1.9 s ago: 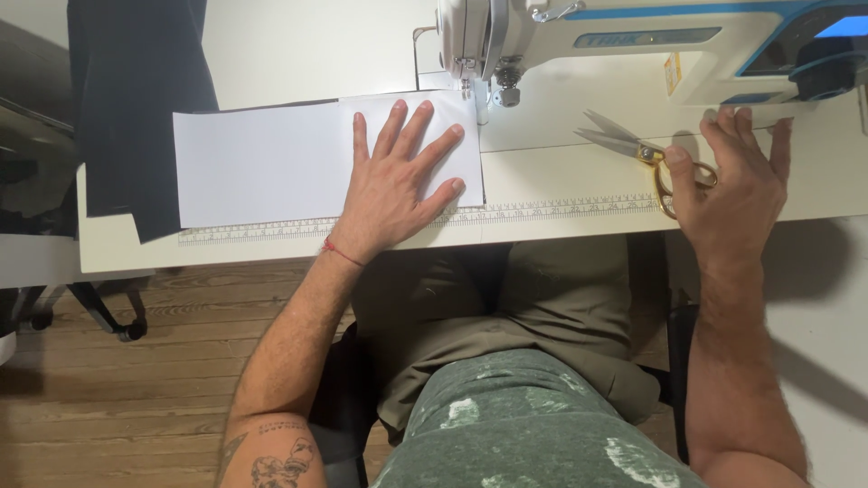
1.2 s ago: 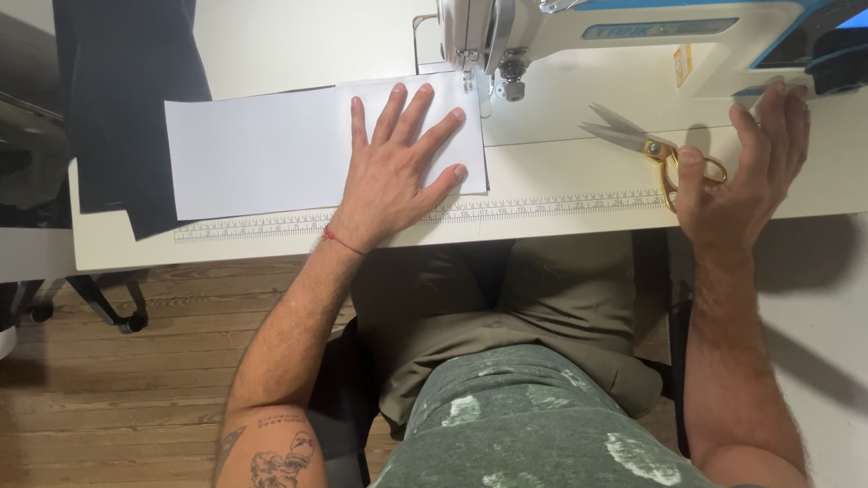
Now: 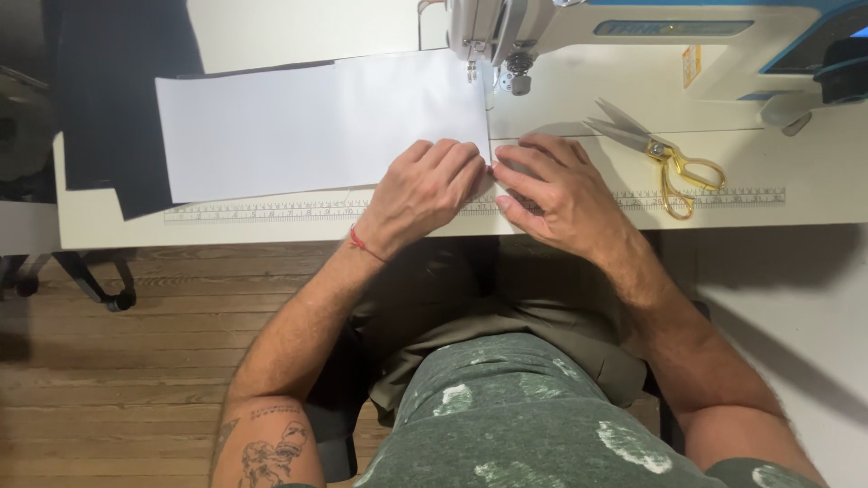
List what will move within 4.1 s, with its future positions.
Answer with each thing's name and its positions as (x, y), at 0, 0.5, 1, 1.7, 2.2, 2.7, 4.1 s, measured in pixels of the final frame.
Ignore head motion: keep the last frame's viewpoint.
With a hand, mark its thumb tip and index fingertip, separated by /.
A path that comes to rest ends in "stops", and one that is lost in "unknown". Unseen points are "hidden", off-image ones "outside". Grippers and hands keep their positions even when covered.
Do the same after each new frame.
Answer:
white fabric panel with dark backing: (325, 126) (327, 125) (322, 130) (319, 122) (317, 117) (318, 105) (317, 69)
left hand: (481, 174)/(477, 160) (480, 172)/(481, 160) (464, 142)/(463, 79) (469, 149)/(464, 75) (469, 146)/(462, 68) (469, 135)/(461, 56) (468, 100)/(455, 24)
right hand: (500, 196)/(490, 168) (496, 198)/(490, 161) (493, 200)/(489, 162) (511, 195)/(485, 164) (507, 198)/(484, 159) (504, 189)/(485, 146) (503, 159)/(487, 113)

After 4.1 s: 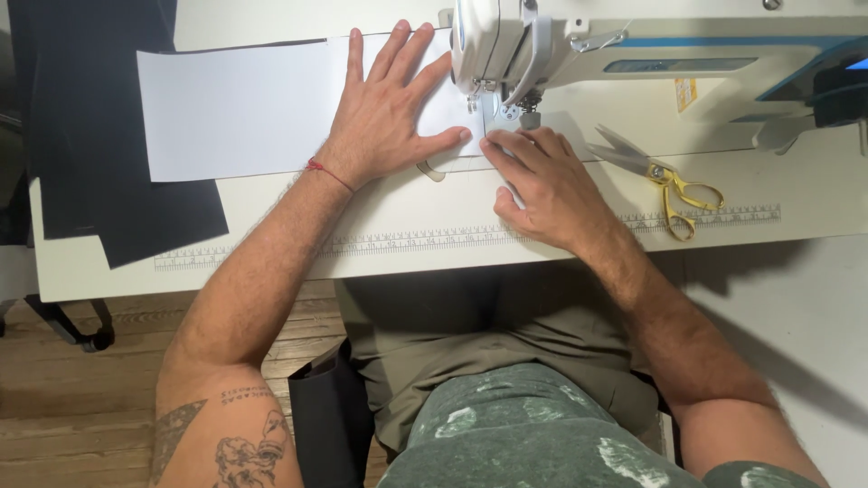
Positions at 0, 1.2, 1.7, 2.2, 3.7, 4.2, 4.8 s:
white fabric panel with dark backing: (313, 107) (307, 77) (307, 73) (305, 62) (300, 68) (298, 76) (285, 103)
gold-handled scissors: (659, 172) (659, 172) (659, 172) (659, 172) (659, 174) (661, 177) (599, 243)
left hand: (468, 133)/(450, 58) (455, 87)/(452, 21) (451, 79)/(451, 14) (456, 68)/(454, 4) (453, 73)/(453, 12) (448, 66)/(442, 6) (428, 47)/outside
right hand: (504, 189)/(486, 145) (605, 159)/(611, 130) (722, 170)/(763, 132) (722, 177)/(756, 139) (697, 206)/(701, 202) (680, 229)/(691, 200) (601, 295)/(607, 287)

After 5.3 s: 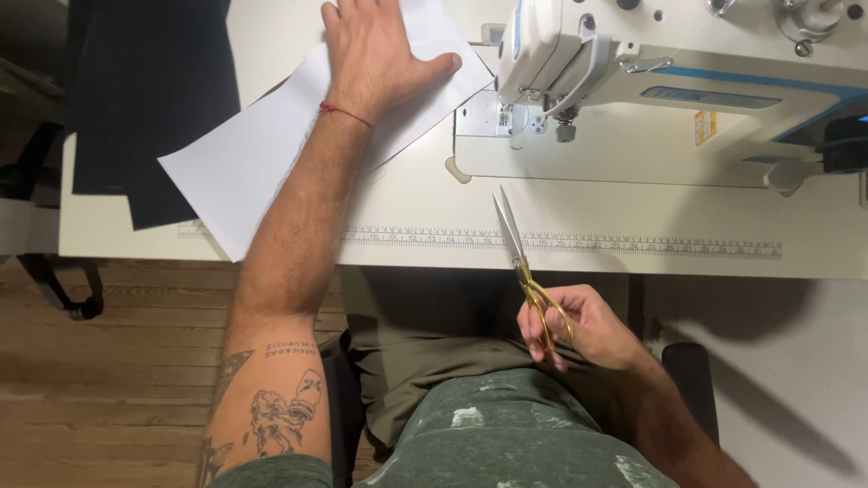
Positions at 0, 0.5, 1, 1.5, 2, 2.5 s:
white fabric panel with dark backing: (323, 125) (350, 179) (397, 212) (397, 224) (388, 220) (466, 330)
gold-handled scissors: (522, 267) (503, 234) (501, 205) (488, 176) (586, 230) (732, 266)
left hand: (457, 60)/(393, 13) (395, 56)/(353, 62) (372, 112)/(347, 128) (369, 122)/(343, 149) (349, 140)/(355, 122) (442, 310)/(448, 268)
right hand: (549, 318)/(536, 341) (546, 246)/(517, 293) (523, 195)/(505, 241) (514, 162)/(502, 206) (589, 263)/(594, 247) (632, 289)/(632, 275)

